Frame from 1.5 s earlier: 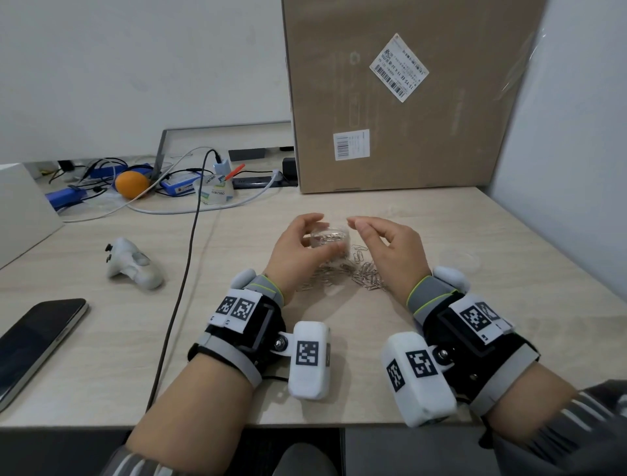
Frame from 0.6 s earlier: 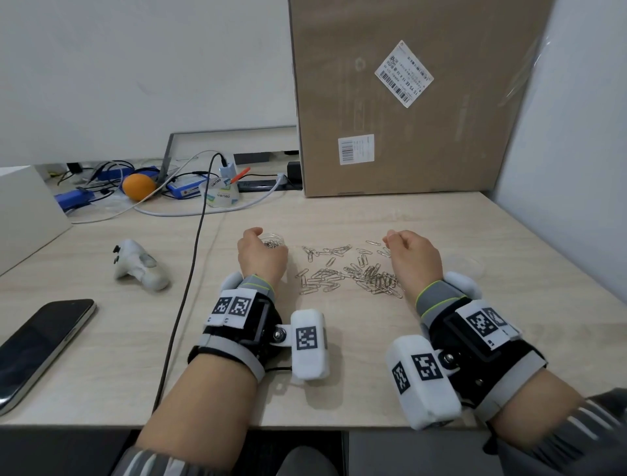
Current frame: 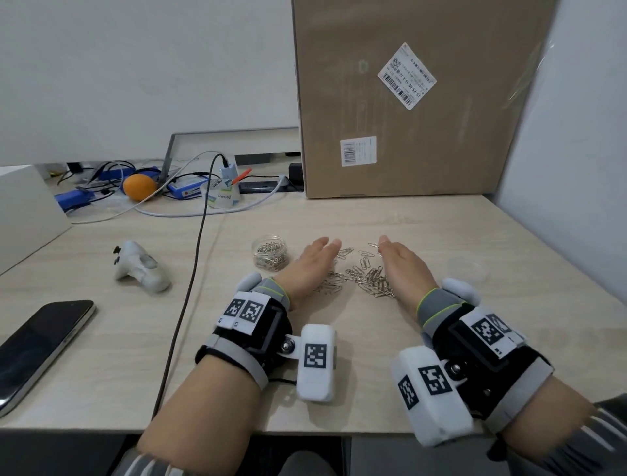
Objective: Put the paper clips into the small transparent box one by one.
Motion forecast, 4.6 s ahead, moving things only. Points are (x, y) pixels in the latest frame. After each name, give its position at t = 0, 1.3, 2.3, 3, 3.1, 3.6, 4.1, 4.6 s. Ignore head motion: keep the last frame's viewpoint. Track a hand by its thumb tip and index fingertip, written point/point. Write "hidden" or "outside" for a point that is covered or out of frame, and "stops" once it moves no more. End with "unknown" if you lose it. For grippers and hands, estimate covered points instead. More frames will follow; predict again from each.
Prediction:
small round transparent box: (269, 253) (269, 253) (269, 253) (269, 253) (271, 246) (305, 242) (329, 246) (355, 261)
bunch of silver paper clips: (357, 274) (357, 276) (361, 278) (353, 278) (354, 279) (348, 278) (356, 280) (375, 292)
left hand: (337, 238)/(329, 234) (337, 233)/(344, 235) (339, 238)/(345, 235) (290, 250)/(250, 224) (287, 254)/(240, 234) (318, 246)/(289, 229) (341, 254)/(318, 231) (367, 276)/(353, 241)
right hand: (385, 235)/(378, 251) (386, 226)/(370, 238) (393, 232)/(370, 242) (344, 281)/(356, 255) (342, 290)/(354, 258) (358, 282)/(356, 272) (375, 268)/(368, 266) (362, 242)/(359, 237)

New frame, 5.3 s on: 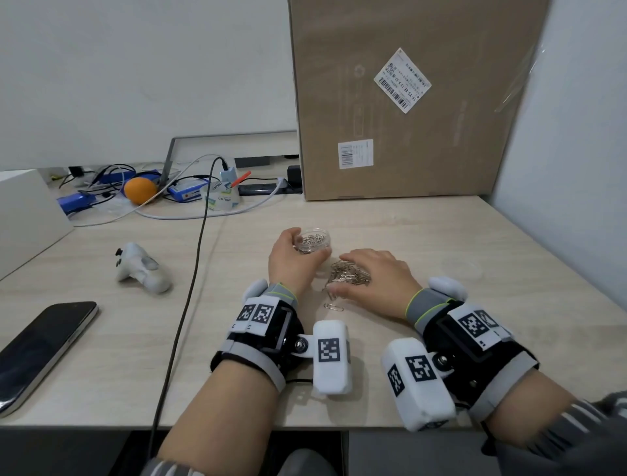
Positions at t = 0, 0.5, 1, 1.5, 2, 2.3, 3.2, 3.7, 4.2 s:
small round transparent box: (312, 242) (321, 244) (339, 253) (345, 255) (326, 248) (325, 248) (326, 249) (329, 248) (359, 264)
bunch of silver paper clips: (349, 275) (340, 278) (373, 288) (373, 288) (356, 285) (353, 284) (348, 280) (361, 281) (371, 288)
left hand: (327, 245)/(298, 226) (334, 249)/(309, 228) (351, 263)/(329, 233) (354, 266)/(334, 236) (338, 252)/(314, 231) (336, 251)/(311, 230) (339, 253)/(314, 233) (342, 252)/(317, 231) (367, 276)/(357, 244)
right hand: (329, 286)/(339, 257) (350, 274)/(348, 273) (371, 237)/(368, 236) (374, 227)/(365, 232) (374, 234)/(372, 279) (367, 250)/(373, 249) (362, 272)/(362, 269) (379, 260)/(374, 261) (362, 240)/(358, 237)

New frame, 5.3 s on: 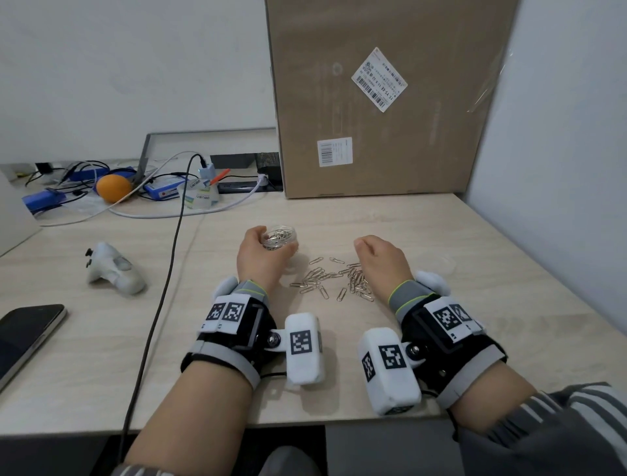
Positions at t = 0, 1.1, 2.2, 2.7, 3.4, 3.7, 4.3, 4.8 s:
bunch of silver paper clips: (338, 280) (338, 280) (317, 279) (313, 282) (311, 284) (313, 282) stops
right hand: (360, 240)/(353, 248) (360, 228)/(347, 251) (332, 239)/(319, 254) (317, 259)/(310, 265) (313, 264)/(308, 261) (303, 283)/(290, 278) (305, 294)/(306, 266) (319, 280)/(321, 276)

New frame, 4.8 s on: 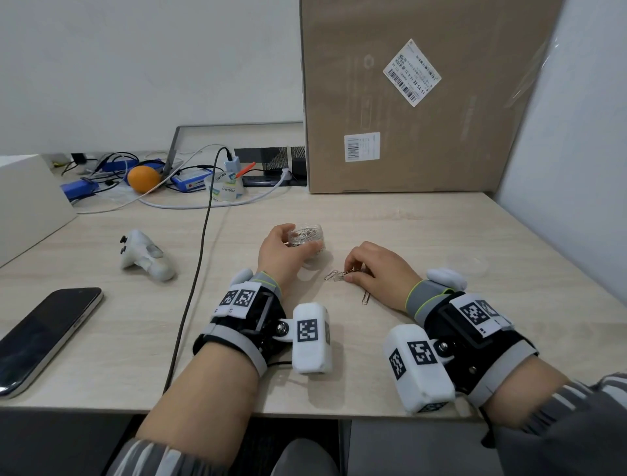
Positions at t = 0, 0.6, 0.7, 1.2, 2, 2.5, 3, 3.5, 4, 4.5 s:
small round transparent box: (306, 238) (317, 242) (323, 243) (352, 257) (320, 239) (320, 238) (321, 239) (322, 240) (351, 255) (332, 244)
bunch of silver paper clips: (349, 276) (361, 284) (361, 284) (361, 284) (361, 284) (352, 284) (353, 282) (350, 280) (367, 284) (367, 284)
left hand: (322, 241)/(295, 225) (330, 248)/(310, 226) (334, 251)/(316, 227) (363, 269)/(353, 240) (332, 243)/(312, 223) (332, 244)/(311, 223) (333, 244)/(311, 223) (333, 245)/(311, 224) (357, 269)/(347, 239) (344, 251)/(325, 225)
right hand: (345, 275)/(346, 271) (355, 258)/(357, 256) (362, 242)/(364, 241) (349, 236)/(348, 232) (377, 232)/(367, 259) (364, 240)/(367, 272) (358, 292)/(360, 273) (364, 276)/(363, 274) (363, 238)/(364, 236) (361, 237)/(359, 234)

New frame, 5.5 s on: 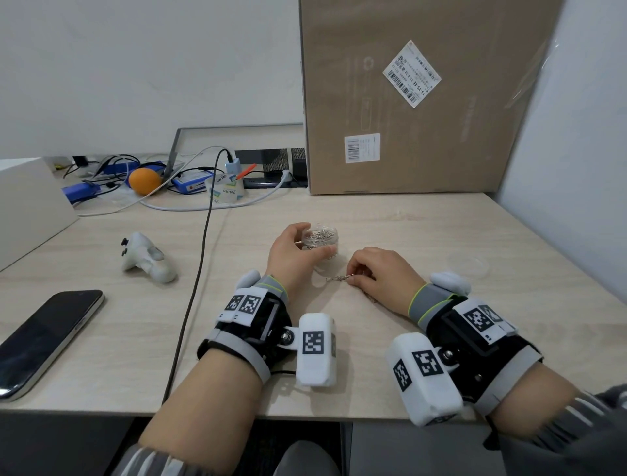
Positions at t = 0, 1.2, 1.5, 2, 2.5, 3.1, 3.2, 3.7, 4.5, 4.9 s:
small round transparent box: (319, 239) (350, 256) (330, 244) (321, 240) (316, 240) (312, 237) (312, 237) (313, 238) (315, 239) (317, 241)
bunch of silver paper clips: (345, 277) (378, 288) (378, 288) (358, 278) (356, 275) (338, 266) (345, 260) (357, 281) (345, 275) (345, 272)
left hand: (335, 246)/(311, 225) (357, 271)/(349, 240) (341, 251)/(322, 225) (332, 246)/(310, 224) (331, 245)/(305, 225) (325, 242)/(301, 224) (325, 243)/(301, 224) (327, 243)/(302, 225) stops
right hand: (348, 278)/(349, 275) (357, 241)/(351, 240) (393, 218)/(386, 259) (366, 239)/(362, 266) (356, 248)/(349, 241) (338, 264)/(333, 272) (335, 269)/(330, 279) (346, 253)/(351, 270) (355, 277)/(356, 272) (354, 265)/(355, 263)

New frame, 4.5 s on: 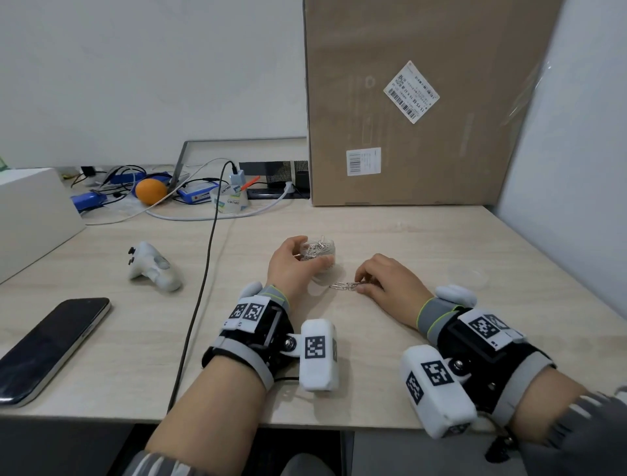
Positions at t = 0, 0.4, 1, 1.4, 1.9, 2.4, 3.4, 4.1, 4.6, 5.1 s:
small round transparent box: (317, 250) (320, 252) (324, 255) (355, 271) (351, 266) (324, 251) (326, 254) (325, 255) (326, 255) (330, 257)
bunch of silver paper clips: (347, 286) (346, 283) (368, 265) (354, 250) (373, 290) (375, 283) (368, 283) (366, 282) (369, 278) (374, 270)
left hand: (331, 256)/(307, 238) (331, 256)/(310, 237) (336, 261)/(316, 239) (363, 284)/(354, 254) (359, 276)/(348, 246) (335, 256)/(314, 235) (338, 259)/(317, 238) (337, 260)/(316, 239) (336, 260)/(316, 239) (341, 264)/(323, 240)
right hand: (356, 287)/(357, 282) (356, 276)/(357, 273) (368, 261)/(366, 262) (357, 248)/(357, 245) (363, 243)/(351, 238) (373, 260)/(372, 271) (371, 284)/(366, 284) (370, 276)/(366, 275) (374, 273)/(369, 274) (378, 264)/(372, 265)

